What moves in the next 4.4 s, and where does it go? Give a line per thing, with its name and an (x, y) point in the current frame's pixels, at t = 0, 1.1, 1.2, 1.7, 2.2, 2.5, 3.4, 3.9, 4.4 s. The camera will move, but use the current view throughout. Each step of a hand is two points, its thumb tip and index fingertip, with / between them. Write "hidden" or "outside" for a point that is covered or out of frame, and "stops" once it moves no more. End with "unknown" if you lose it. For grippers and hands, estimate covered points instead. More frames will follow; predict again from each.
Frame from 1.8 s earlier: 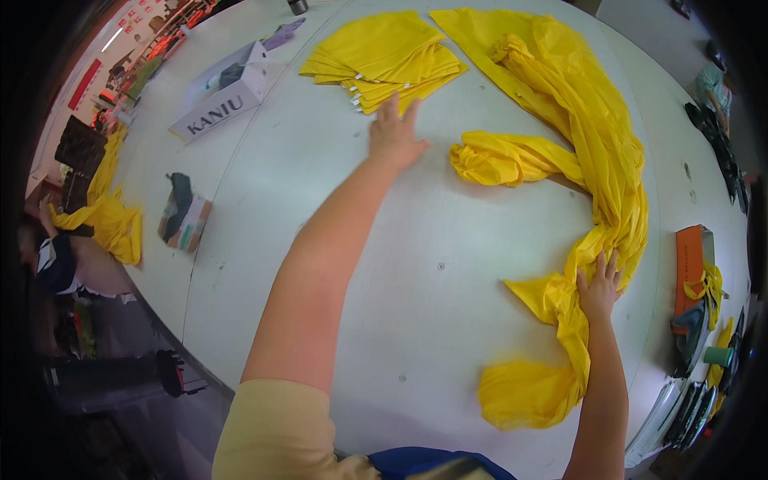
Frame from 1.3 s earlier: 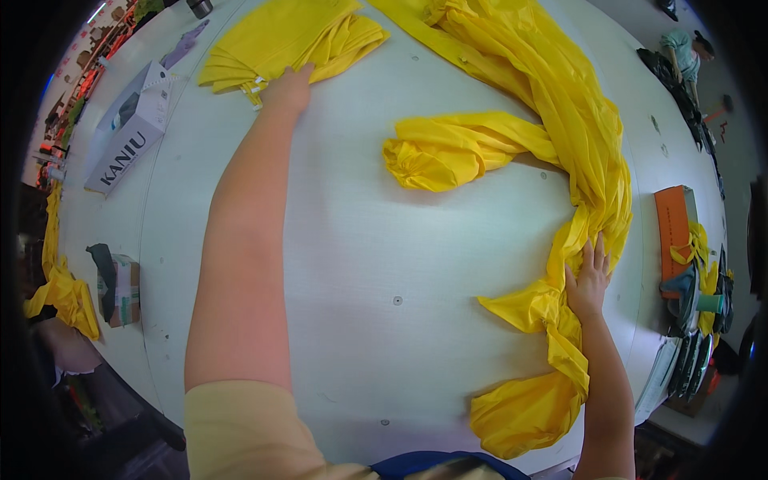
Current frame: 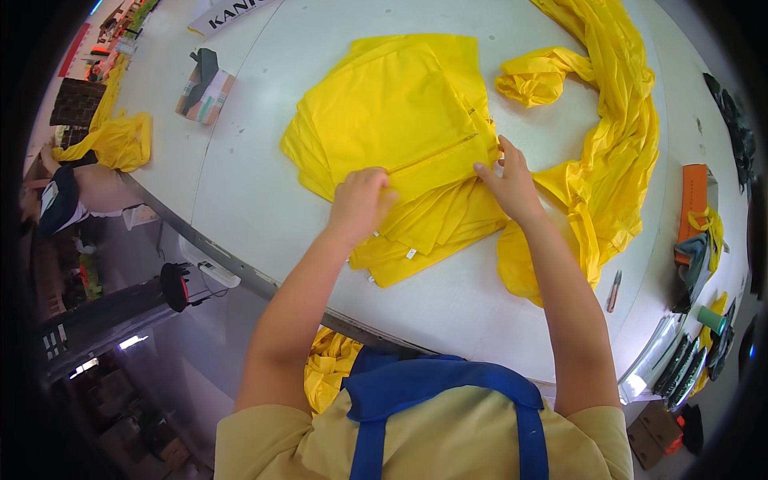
yellow raincoat: (612, 138) (619, 165) (628, 166) (614, 204) stops
yellow zip pouch: (402, 120) (426, 257) (441, 271) (510, 300) (515, 311) (516, 310) (543, 332) stops
laminated printed sheet: hidden hidden hidden (648, 359) (658, 384) (657, 374) (587, 363) stops
yellow zip pouch: hidden hidden hidden hidden hidden hidden hidden (368, 114) (481, 316)
left hand: (395, 195)/(386, 188) (438, 336)/(437, 327) (451, 349)/(452, 338) (517, 341)/(533, 323) (521, 337)/(532, 316) (522, 333)/(530, 313) (515, 273)/(526, 249) (351, 171)/(343, 165) (497, 348)/(497, 343)
right hand: (481, 167)/(501, 141) (562, 229)/(598, 201) (599, 203)/(627, 181) (624, 375)/(613, 396) (640, 410)/(637, 409) (639, 417)/(641, 411) (619, 364)/(624, 363) (618, 395)/(612, 401) (631, 404)/(629, 405)

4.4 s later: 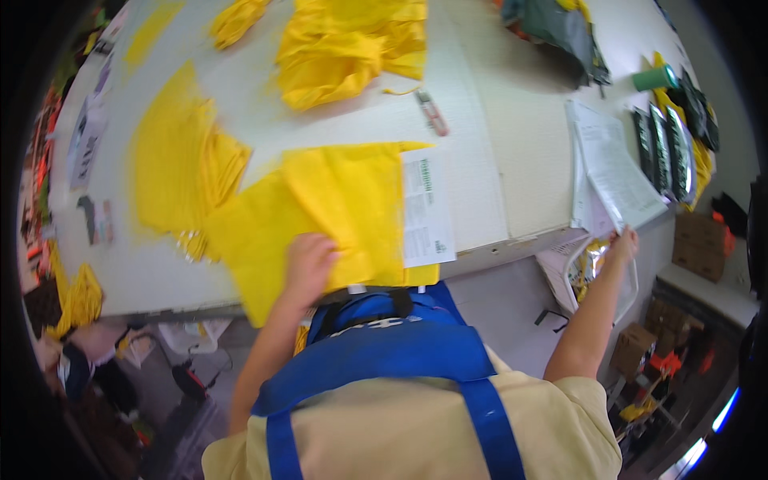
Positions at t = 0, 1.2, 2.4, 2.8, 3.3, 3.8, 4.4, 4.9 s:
yellow zip pouch: (288, 234) (328, 223) (370, 161) hidden hidden hidden hidden hidden
laminated printed sheet: (618, 172) (389, 215) (418, 216) (418, 216) (418, 216) (418, 216) (418, 216) hidden
yellow zip pouch: hidden hidden (300, 229) (341, 218) (324, 220) (336, 218) (333, 225) (333, 225)
laminated printed sheet: hidden hidden (612, 168) (540, 146) (468, 166) (408, 199) (415, 200) (415, 200)
yellow zip pouch: hidden hidden hidden hidden hidden hidden (171, 145) (310, 194)
left hand: (329, 253)/(327, 249) (387, 228)/(383, 210) (325, 245)/(322, 235) (366, 238)/(350, 213) (358, 232)/(361, 223) (375, 235)/(377, 224) (197, 196)/(196, 193) (357, 251)/(345, 229)
right hand: (627, 226)/(626, 227) (443, 236)/(443, 233) (620, 228)/(618, 229) (594, 232)/(596, 225) (552, 221)/(549, 214) (450, 239)/(449, 234) (600, 213)/(600, 224) (613, 228)/(611, 228)

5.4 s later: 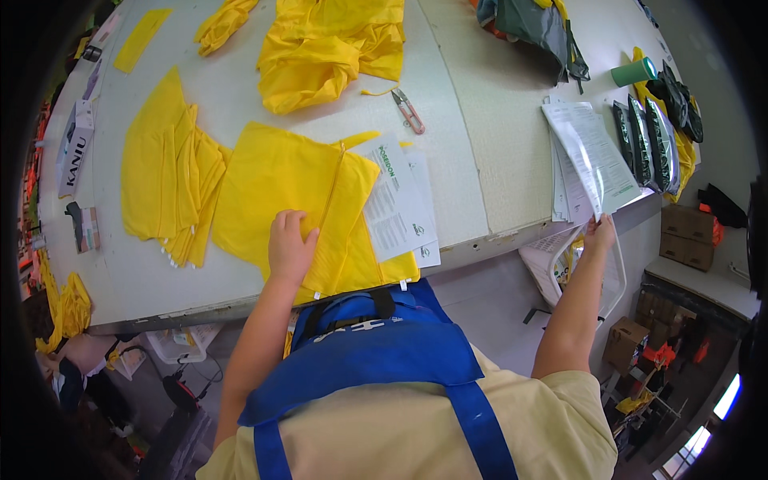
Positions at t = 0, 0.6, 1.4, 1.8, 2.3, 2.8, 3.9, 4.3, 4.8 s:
yellow zip pouch: (294, 206) (270, 205) (266, 199) (277, 209) (288, 206) (288, 206) (288, 206) (288, 206) hidden
laminated printed sheet: (594, 158) (424, 193) (407, 190) (382, 193) (385, 191) (385, 191) (385, 191) (385, 191) hidden
yellow zip pouch: hidden hidden hidden hidden (160, 157) (156, 173) (159, 188) (244, 195) (275, 214)
laminated printed sheet: hidden hidden hidden hidden (595, 161) (586, 168) (574, 161) (555, 133) (408, 179)
left hand: (312, 231)/(304, 217) (299, 207)/(292, 210) (329, 208)/(321, 210) (339, 213)/(333, 207) (181, 205)/(169, 200) (177, 217)/(173, 217) (136, 235)/(136, 237) (246, 236)/(243, 228) (311, 245)/(308, 231)
right hand: (604, 213)/(604, 212) (522, 211)/(522, 209) (501, 207)/(501, 206) (414, 222)/(417, 222) (581, 189)/(589, 204) (589, 220)/(596, 230) (585, 218)/(584, 218) (578, 208)/(579, 206) (498, 193)/(494, 192)

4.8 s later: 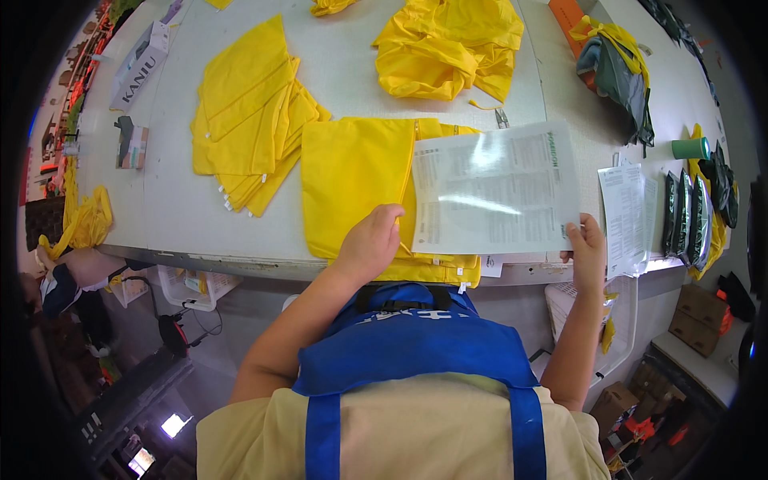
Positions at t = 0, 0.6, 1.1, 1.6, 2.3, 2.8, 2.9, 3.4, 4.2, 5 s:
yellow zip pouch: (362, 186) (381, 201) (381, 201) hidden hidden hidden hidden hidden hidden hidden
laminated printed sheet: (494, 192) (477, 205) (460, 205) (460, 205) hidden hidden hidden hidden hidden hidden
yellow zip pouch: hidden hidden (237, 89) (348, 180) (356, 186) (333, 213) (330, 213) (356, 198) hidden hidden
laminated printed sheet: hidden hidden (624, 215) (625, 233) (467, 221) (461, 203) (451, 202) (453, 200) (432, 222) (432, 222)
laminated printed sheet: hidden hidden hidden hidden hidden hidden hidden hidden (634, 214) (644, 234)
left hand: (396, 225)/(397, 212) (373, 174)/(366, 155) (247, 124)/(240, 125) (387, 210)/(383, 197) (378, 195)/(372, 196) (384, 199)/(373, 187) (376, 202)/(365, 187) (401, 190)/(393, 174) (384, 240)/(382, 220) (369, 200)/(365, 198)
right hand: (569, 226)/(565, 224) (501, 239)/(503, 236) (620, 247)/(628, 268) (620, 267)/(622, 287) (551, 231)/(552, 223) (521, 217)/(519, 211) (513, 213)/(511, 208) (462, 217)/(461, 208) (618, 254)/(618, 261) (635, 279)/(639, 282)

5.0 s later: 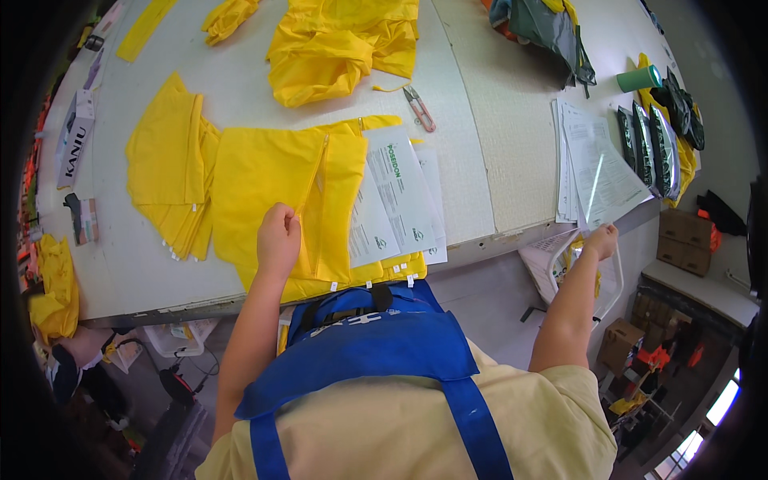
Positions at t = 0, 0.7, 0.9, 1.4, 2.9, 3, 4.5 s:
yellow zip pouch: (288, 204) (293, 196) (309, 196) (322, 197) (322, 197) (322, 197) hidden
laminated printed sheet: (604, 178) (382, 176) (356, 189) (385, 191) stops
yellow zip pouch: hidden hidden hidden (161, 156) (230, 200) (233, 202) (272, 199)
laminated printed sheet: hidden hidden hidden (585, 154) (619, 139) (619, 142) (408, 215)
left hand: (295, 218)/(291, 217) (311, 209)/(306, 210) (335, 207)/(331, 207) (186, 181)/(183, 182) (277, 230)/(249, 197) (281, 229)/(257, 197) (294, 210)/(287, 195)
right hand: (605, 225)/(610, 226) (485, 192)/(483, 191) (412, 219)/(412, 215) (585, 191)/(584, 211) (604, 210)/(601, 206) (596, 208)/(594, 203) (511, 225)/(499, 223)

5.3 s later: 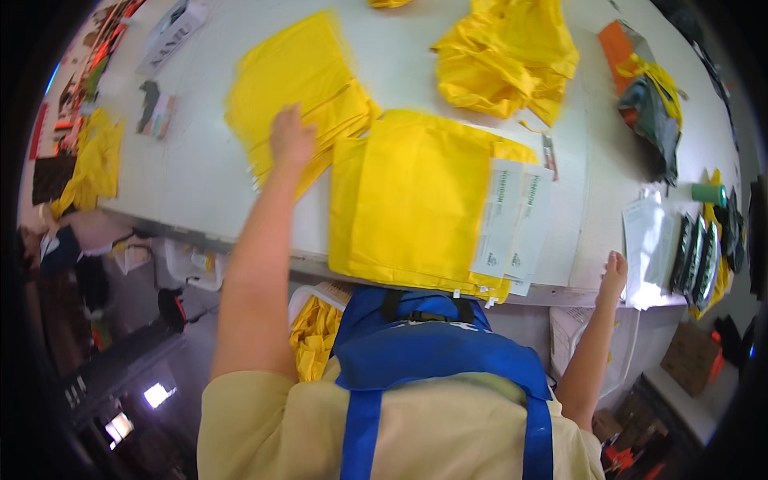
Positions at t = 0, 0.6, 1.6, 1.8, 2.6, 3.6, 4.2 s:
yellow zip pouch: hidden (272, 85) (399, 199) (395, 198) (406, 195) (406, 195) hidden
laminated printed sheet: hidden (639, 245) (640, 226) (535, 236) (483, 209) (483, 209) hidden
yellow zip pouch: hidden hidden hidden hidden hidden (271, 93) (432, 195)
left hand: (315, 128)/(300, 108) (276, 138)/(273, 137) (407, 219)/(402, 217) (410, 216)/(405, 215) (396, 175)/(389, 161) (204, 104)/(200, 101) (422, 234)/(432, 217)
right hand: (610, 255)/(613, 254) (629, 298)/(625, 306) (653, 307)/(656, 301) (616, 277)/(616, 270) (532, 252)/(529, 247) (633, 295)/(629, 304) (646, 308)/(645, 304)

